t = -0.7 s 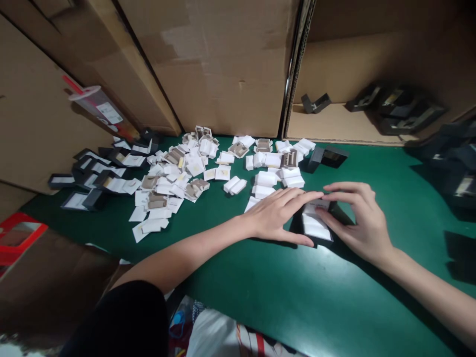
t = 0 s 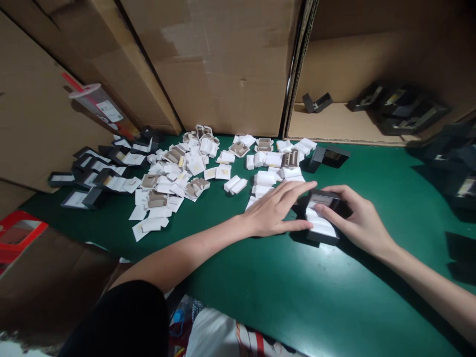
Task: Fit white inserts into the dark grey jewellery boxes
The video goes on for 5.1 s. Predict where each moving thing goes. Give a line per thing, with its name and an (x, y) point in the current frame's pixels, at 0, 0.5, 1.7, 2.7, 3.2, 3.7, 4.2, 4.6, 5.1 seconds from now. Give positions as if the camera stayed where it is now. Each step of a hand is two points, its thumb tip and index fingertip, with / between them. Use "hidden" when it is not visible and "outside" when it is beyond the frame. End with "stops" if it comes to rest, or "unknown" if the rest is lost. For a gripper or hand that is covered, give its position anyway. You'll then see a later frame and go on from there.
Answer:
dark grey hinged jewellery box: (322, 217) (322, 218) (321, 223) (313, 233) (229, 169) (313, 175) (246, 168) (273, 169) (108, 156)
white padded box insert: (321, 223) (321, 225) (321, 227) (311, 244) (232, 174) (317, 175) (247, 168) (272, 168) (111, 153)
flat white lid liner: hidden hidden hidden (249, 216) (249, 216) (249, 216) (249, 216) (294, 228) (287, 232)
left hand: (314, 228)/(323, 189) (296, 210)/(315, 206) (286, 188)/(298, 192) (304, 221)/(304, 212) (229, 162)/(225, 159) (305, 165)/(292, 164) (242, 162)/(236, 161) (269, 165)/(266, 164) (109, 154)/(102, 148)
right hand: (318, 207)/(321, 195) (319, 206)/(320, 196) (320, 207)/(314, 199) (315, 224)/(314, 221) (317, 211)/(308, 206) (304, 233)/(298, 204) (299, 232)/(292, 211) (303, 233)/(299, 236) (301, 238)/(295, 246)

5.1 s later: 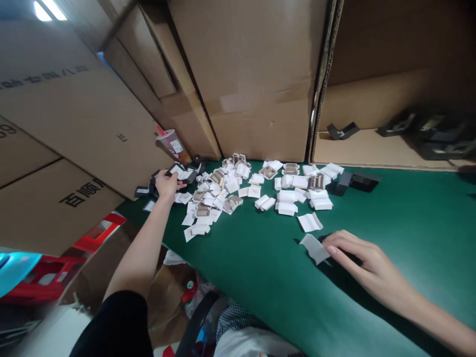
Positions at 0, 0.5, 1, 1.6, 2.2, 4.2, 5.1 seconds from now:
flat white lid liner: (315, 248) (310, 256) (312, 257) (313, 257) (308, 255) (334, 220) (327, 213)
pile of white inserts: (214, 194) (214, 194) (216, 196) (224, 197) (230, 195) (237, 186) (237, 186)
dark grey hinged jewellery box: hidden hidden hidden hidden hidden outside (389, 195)
left hand: (178, 174)/(175, 169) (184, 174)/(180, 164) (210, 178)/(207, 176) (220, 164)/(224, 166) (216, 233)/(206, 209) (323, 231)/(337, 227) (318, 215)/(321, 218)
right hand: (328, 251)/(324, 260) (326, 259)/(327, 270) (328, 263)/(325, 268) (333, 268)/(329, 269) (323, 276)/(306, 260) outside (372, 214)/(371, 209)

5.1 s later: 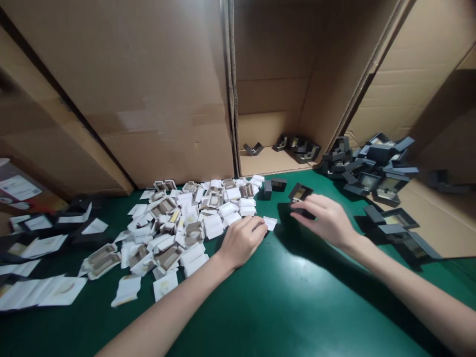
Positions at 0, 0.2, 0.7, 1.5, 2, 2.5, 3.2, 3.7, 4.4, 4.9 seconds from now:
flat white lid liner: (269, 223) (272, 217) (288, 222) (290, 228) (300, 217) (297, 220) (283, 222) stops
dark grey hinged jewellery box: (300, 195) (288, 211) (274, 207) (279, 218) (285, 225) stops
left hand: (264, 230)/(267, 230) (265, 226)/(271, 224) (282, 233)/(290, 231) (282, 240)/(280, 203) (286, 243)/(280, 203) stops
right hand: (297, 213)/(295, 209) (286, 236)/(283, 229) (295, 218)/(295, 211) (293, 220)/(299, 221) (304, 219)/(296, 210) (300, 223)/(307, 224) (295, 231)/(283, 226) (293, 236)/(281, 229) (291, 236)/(286, 231) (289, 240)/(285, 237)

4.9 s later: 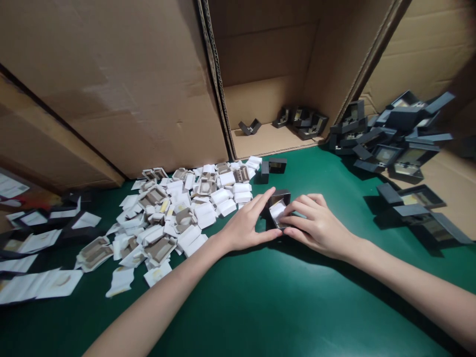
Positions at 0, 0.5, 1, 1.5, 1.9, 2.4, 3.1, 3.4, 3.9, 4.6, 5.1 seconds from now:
flat white lid liner: (277, 211) (281, 211) (280, 221) (281, 218) (280, 218) (278, 220) (285, 226) (287, 222) (293, 218) (286, 219) (279, 214)
dark grey hinged jewellery box: (280, 212) (284, 212) (284, 213) (285, 212) (285, 213) (284, 214) (290, 219) (290, 219) (291, 220) (290, 219) (282, 214)
left hand: (283, 234)/(277, 188) (285, 239)/(282, 192) (287, 245)/(283, 194) (288, 245)/(282, 194) (288, 244)/(282, 194) (288, 246)/(282, 195) (291, 249)/(287, 198) (293, 244)/(283, 193) (294, 240)/(281, 193) (295, 241)/(281, 193) (288, 233)/(281, 203)
right hand: (285, 229)/(280, 225) (288, 227)/(281, 220) (288, 224)/(280, 221) (285, 229)/(279, 223) (284, 231)/(282, 231) (289, 227)/(282, 225) (288, 218)/(280, 219) (294, 212)/(289, 214) (296, 212)/(290, 214) (296, 226)/(291, 224) (290, 236)/(281, 225)

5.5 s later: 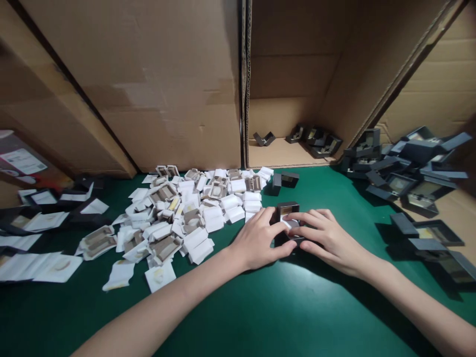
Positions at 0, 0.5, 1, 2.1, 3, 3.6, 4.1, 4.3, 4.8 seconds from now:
white padded box insert: (264, 175) (264, 176) (280, 168) (315, 210) (301, 237) (297, 235) (293, 228) (290, 225) (282, 221)
left hand: (295, 245)/(289, 237) (295, 245)/(287, 236) (292, 245)/(285, 237) (293, 244)/(286, 236) (295, 254)/(292, 235) (294, 251)/(283, 226) (286, 237)/(287, 223) (278, 227)/(288, 223) (282, 229)/(288, 220)
right hand: (299, 244)/(287, 237) (270, 187)/(271, 189) (278, 173)/(287, 170) (317, 218)/(313, 206) (305, 244)/(292, 232) (302, 246)/(288, 232) (314, 231)/(294, 230) (308, 226)/(293, 225) (293, 224)/(293, 223)

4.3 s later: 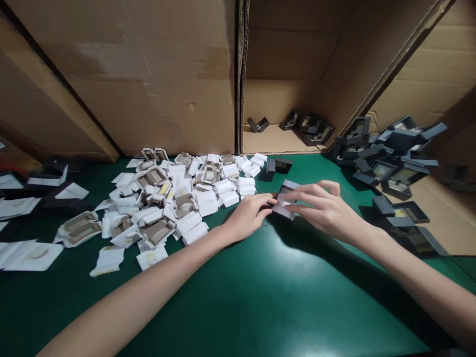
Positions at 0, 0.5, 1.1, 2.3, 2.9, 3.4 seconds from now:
dark grey hinged jewellery box: (286, 200) (285, 200) (288, 200) (286, 198) (278, 195) (281, 196)
white padded box insert: (283, 208) (274, 204) (276, 204) (275, 202) (279, 204) (285, 207)
left hand: (271, 210)/(281, 207) (275, 211)/(281, 204) (273, 210)/(280, 206) (271, 215)/(278, 214) (285, 228)/(289, 214) (285, 233)/(290, 214)
right hand: (299, 208)/(285, 208) (285, 207)/(285, 207) (287, 208)/(286, 211) (285, 214)/(282, 212) (296, 203)/(288, 202) (303, 187)/(295, 190)

